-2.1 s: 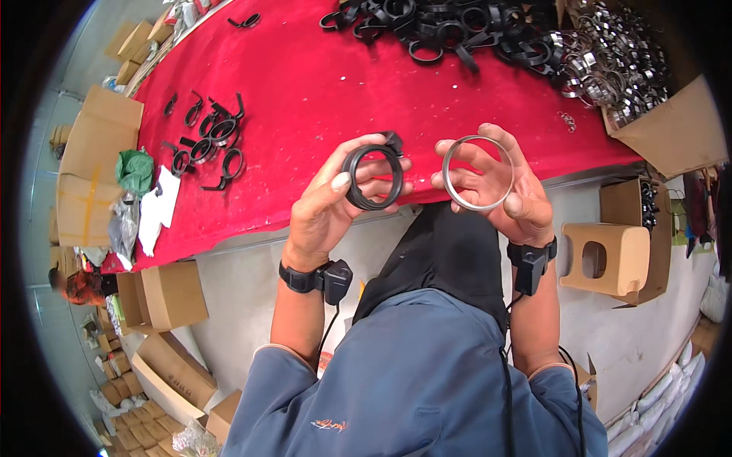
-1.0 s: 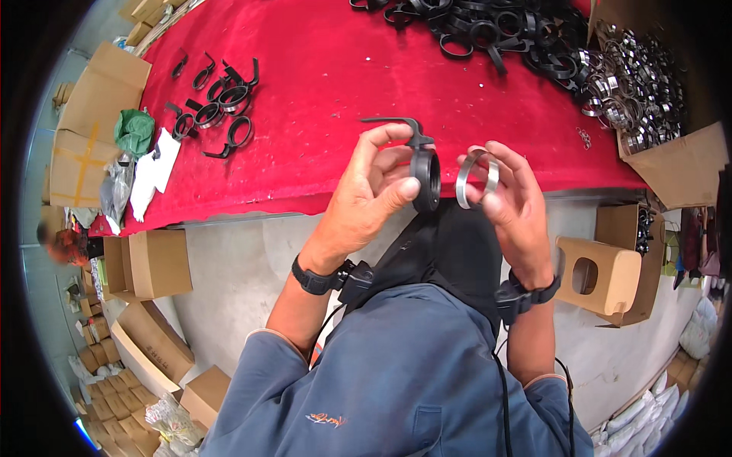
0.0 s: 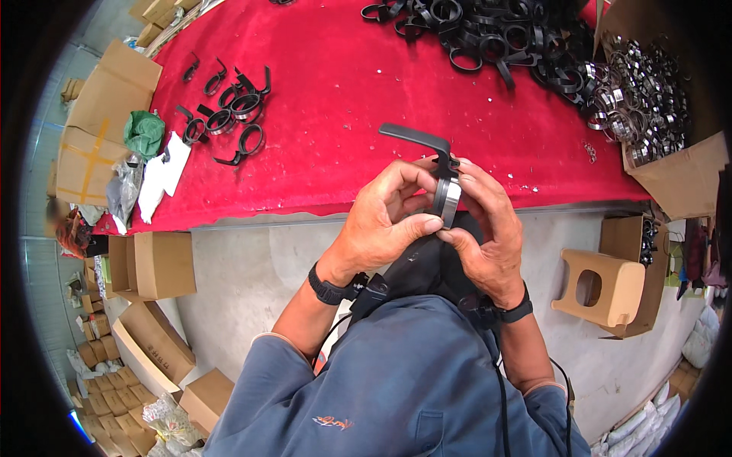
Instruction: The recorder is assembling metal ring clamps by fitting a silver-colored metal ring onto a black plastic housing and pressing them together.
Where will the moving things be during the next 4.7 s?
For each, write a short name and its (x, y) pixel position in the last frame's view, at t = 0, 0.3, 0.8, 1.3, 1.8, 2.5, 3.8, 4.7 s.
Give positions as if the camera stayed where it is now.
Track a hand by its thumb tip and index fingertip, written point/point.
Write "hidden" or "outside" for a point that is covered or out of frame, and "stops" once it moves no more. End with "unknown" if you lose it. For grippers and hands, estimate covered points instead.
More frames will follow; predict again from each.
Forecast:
black plastic ring housing with tab: (443, 189) (472, 207) (455, 194) (451, 188) (207, 108) (223, 92) stops
silver metal ring: (451, 202) (468, 217) (446, 203) (444, 196) (205, 109) (223, 93) stops
silver metal ring: hidden hidden hidden hidden hidden (606, 122) (497, 200) (484, 205)
left hand: (440, 223)/(432, 183) (441, 222)/(454, 203) (423, 175)/(419, 196) (429, 185)/(421, 196) (212, 104)/(197, 103) (492, 89)/(481, 52) (390, 158)/(449, 140) (462, 196)/(459, 185)
right hand: (439, 236)/(463, 176) (518, 182)/(479, 167) (482, 162)/(466, 189) (489, 155)/(458, 186) (549, 153)/(540, 158) (598, 123)/(613, 111) (521, 227)/(498, 156) (504, 209)/(487, 206)

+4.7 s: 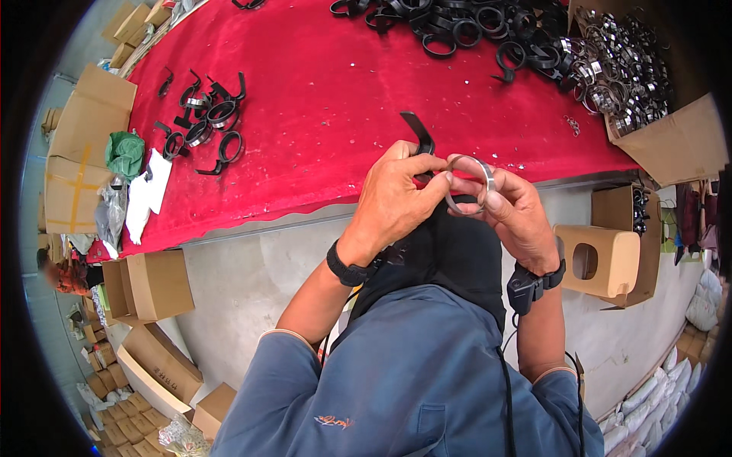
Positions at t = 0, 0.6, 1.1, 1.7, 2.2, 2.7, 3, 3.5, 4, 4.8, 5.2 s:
black plastic ring housing with tab: (423, 154) (433, 164) (412, 189) (410, 188) (416, 207) (433, 212) (433, 213) (434, 208) (440, 207) (440, 205) (448, 195)
silver metal ring: (469, 185) (468, 171) (490, 189) (491, 196) (496, 197) (477, 204) (479, 199) (488, 207) (458, 216) (443, 213) (446, 203)
left hand: (446, 178)/(441, 169) (457, 195)/(451, 178) (425, 204)/(403, 131) (402, 201)/(369, 122) (400, 211)/(435, 180) (422, 206)/(454, 188) (422, 191)/(452, 186) (411, 176)/(450, 188) (433, 211)/(446, 182) (443, 227)/(446, 177) (455, 223)/(443, 183)
right hand: (490, 187)/(473, 186) (489, 168)/(474, 152) (519, 208)/(499, 145) (521, 224)/(500, 151) (534, 204)/(522, 149) (495, 216)/(482, 160) (487, 223)/(486, 166) (506, 209)/(497, 167) (454, 241)/(463, 191) (450, 237)/(445, 200) (454, 223)/(452, 190)

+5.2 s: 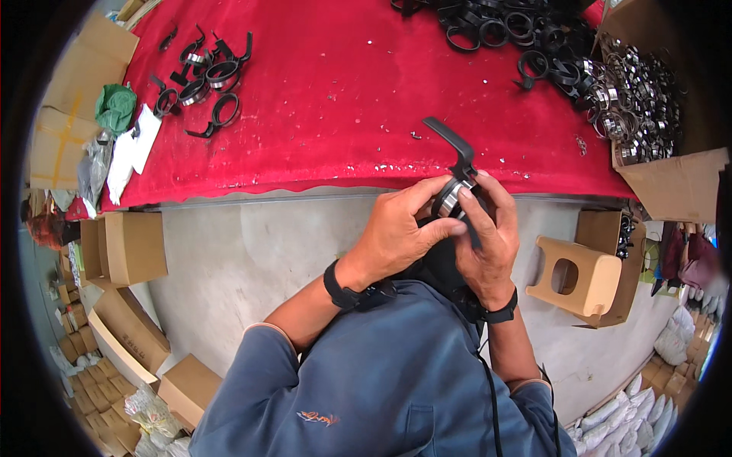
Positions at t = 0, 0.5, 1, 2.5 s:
black plastic ring housing with tab: (454, 192) (474, 208) (486, 193) hidden
silver metal ring: (451, 200) (467, 214) (478, 199) hidden
black plastic ring housing with tab: (463, 38) (463, 38) (463, 38) (443, 71)
left hand: (459, 222)/(450, 178) (471, 215)/(462, 195) (483, 197)/(459, 194) (437, 87)/(430, 76)
right hand: (454, 221)/(462, 187) (514, 171)/(492, 200) (530, 161)/(500, 188) (574, 129)/(591, 114)

